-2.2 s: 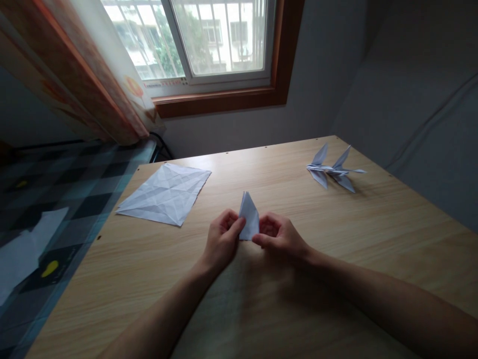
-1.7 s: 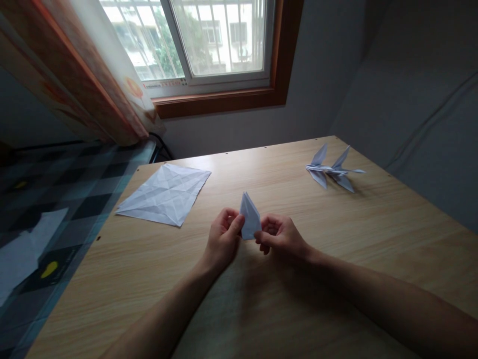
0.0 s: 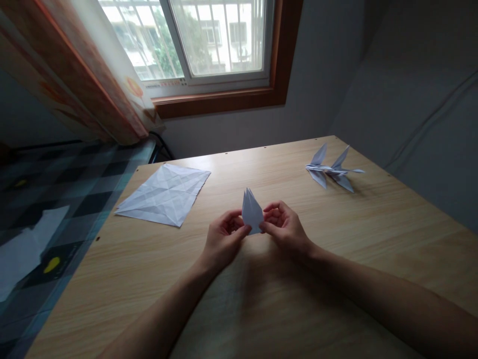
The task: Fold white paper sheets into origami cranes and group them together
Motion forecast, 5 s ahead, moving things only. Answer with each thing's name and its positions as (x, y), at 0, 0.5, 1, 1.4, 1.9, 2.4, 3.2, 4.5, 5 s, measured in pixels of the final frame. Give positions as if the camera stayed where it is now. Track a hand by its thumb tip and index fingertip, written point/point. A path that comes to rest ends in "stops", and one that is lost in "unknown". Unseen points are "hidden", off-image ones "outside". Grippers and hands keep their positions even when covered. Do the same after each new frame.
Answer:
white origami crane: (252, 212) (247, 221) (251, 227) (250, 231) (252, 223) (243, 217) (252, 233) (251, 236) (247, 235)
left hand: (252, 228)/(247, 215) (260, 238)/(252, 227) (250, 225)/(256, 232) (247, 226)/(253, 239) (253, 229)/(253, 227) (247, 218)/(245, 222) (252, 224)/(253, 228) (259, 230)/(256, 232) (257, 227)/(251, 233)
right hand: (259, 224)/(266, 213) (258, 232)/(258, 235) (258, 235)/(259, 233) (258, 236)/(261, 240) (258, 230)/(258, 229) (260, 231)/(255, 224) (263, 223)/(263, 217) (259, 226)/(257, 231) (256, 228)/(256, 230)

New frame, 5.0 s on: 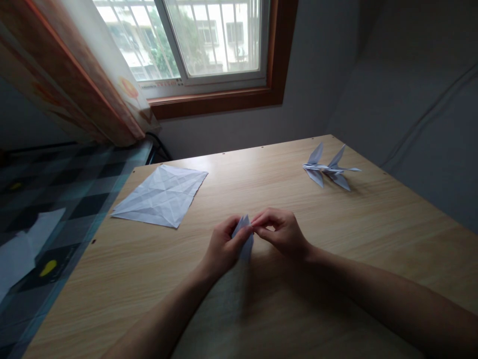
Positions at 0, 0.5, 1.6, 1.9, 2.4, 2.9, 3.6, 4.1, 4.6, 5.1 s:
white origami crane: (244, 235) (241, 237) (252, 231) (254, 220) (248, 228) (251, 232) (249, 210) (252, 201) stops
left hand: (254, 227)/(249, 233) (247, 223)/(246, 232) (246, 224)/(238, 223) (263, 242)/(250, 239) (250, 234)/(250, 239) (254, 239)/(252, 244) (228, 214)/(232, 223) (221, 208)/(222, 212) (220, 208)/(219, 212) (224, 209)/(224, 219)
right hand: (253, 228)/(253, 231) (245, 243)/(252, 233) (254, 220)/(262, 226) (253, 225)/(261, 227) (254, 243)/(253, 234) (255, 230)/(256, 237) (271, 200)/(272, 207) (281, 191)/(284, 197) (282, 190)/(285, 196) (279, 192)/(279, 201)

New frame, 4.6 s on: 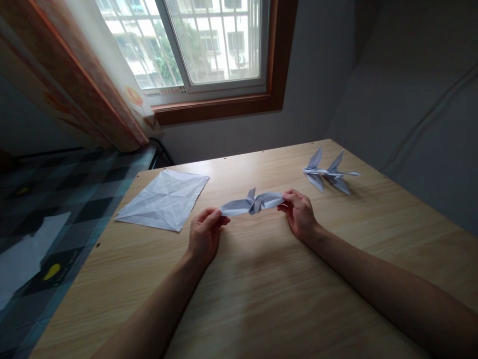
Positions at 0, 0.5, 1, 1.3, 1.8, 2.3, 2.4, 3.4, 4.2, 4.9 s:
white origami crane: (253, 204) (253, 207) (255, 210) (255, 209) (254, 208) (253, 207) (253, 207) (297, 175) (292, 176) (292, 176)
creased white paper sheet: (166, 198) (166, 198) (166, 198) (166, 198) (166, 198) (166, 198) (166, 198) (166, 198) (168, 195) (237, 206)
left hand: (222, 211)/(221, 215) (226, 213)/(225, 223) (223, 217)/(223, 226) (224, 217)/(224, 227) (227, 211)/(222, 202) (222, 210)/(221, 204) (222, 210)/(222, 205) (214, 210)/(202, 195) (182, 212)/(182, 218) (234, 233)/(232, 241)
right hand: (282, 194)/(286, 199) (279, 196)/(280, 205) (284, 198)/(284, 205) (283, 198)/(283, 204) (279, 192)/(280, 192) (248, 237)/(253, 211) (249, 235)/(250, 211) (293, 184)/(297, 173) (295, 190)/(297, 179) (296, 192)/(295, 183)

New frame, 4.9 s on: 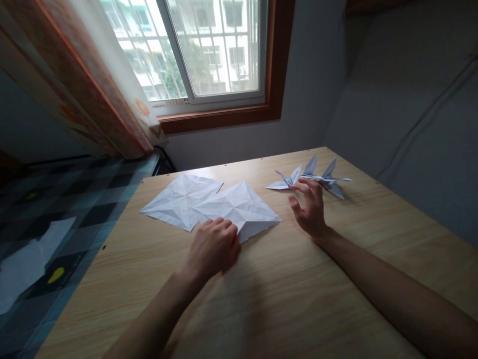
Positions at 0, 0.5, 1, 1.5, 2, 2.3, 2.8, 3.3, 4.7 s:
creased white paper sheet: (238, 209) (285, 250) (284, 247) (280, 248) (279, 189) (260, 227) (259, 225) (259, 222) (249, 230)
left hand: (234, 237)/(232, 244) (264, 268)/(260, 228) (259, 275)/(252, 227) (256, 271)/(251, 227) (244, 239)/(217, 199) (230, 231)/(221, 199) (231, 246)/(238, 240) (236, 232)/(236, 207) (258, 260)/(259, 233)
right hand: (293, 197)/(292, 188) (258, 258)/(251, 217) (286, 241)/(284, 206) (300, 226)/(302, 220) (321, 188)/(332, 186) (297, 259)/(302, 258) (293, 241)/(284, 233) (287, 231)/(281, 208) (273, 254)/(266, 245)

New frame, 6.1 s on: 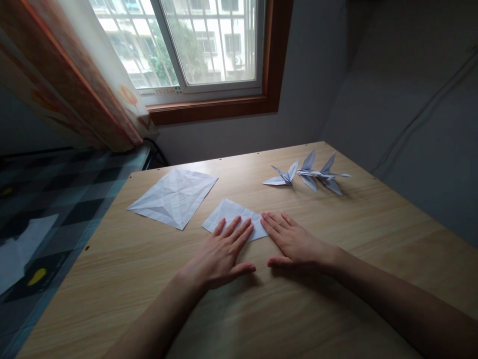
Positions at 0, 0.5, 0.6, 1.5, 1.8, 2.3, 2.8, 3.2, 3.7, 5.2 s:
creased white paper sheet: (238, 219) (237, 221) (238, 220) (237, 205) (247, 219) (251, 233) (249, 232) (250, 232) (247, 233) (254, 225)
left hand: (255, 269)/(256, 228) (243, 243)/(252, 233) (243, 243)/(252, 234) (238, 224)/(236, 228) (241, 222)/(227, 211) (248, 247)/(246, 219) (245, 240)/(246, 215) (250, 250)/(254, 225) (251, 251)/(255, 225) (247, 225)/(251, 229)
right hand: (266, 264)/(259, 223) (281, 243)/(269, 222) (279, 240)/(270, 223) (276, 239)/(272, 226) (273, 240)/(263, 237) (274, 237)/(268, 231) (263, 228)/(257, 219) (276, 225)/(265, 223) (267, 238)/(254, 235) (261, 237)/(258, 232)

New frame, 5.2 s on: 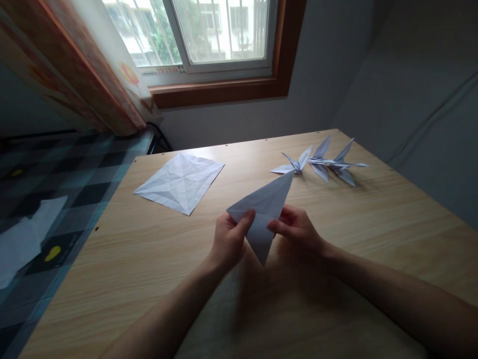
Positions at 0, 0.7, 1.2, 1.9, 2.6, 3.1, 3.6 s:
creased white paper sheet: (263, 211) (271, 209) (260, 213) (267, 217) (264, 225) stops
left hand: (255, 211)/(259, 216) (277, 238)/(254, 195) unknown
right hand: (270, 224)/(266, 219) (268, 215)/(269, 212) (263, 235)/(264, 201) (270, 214)/(268, 211) (278, 239)/(265, 219) (264, 259)/(259, 209) (277, 268)/(265, 209)

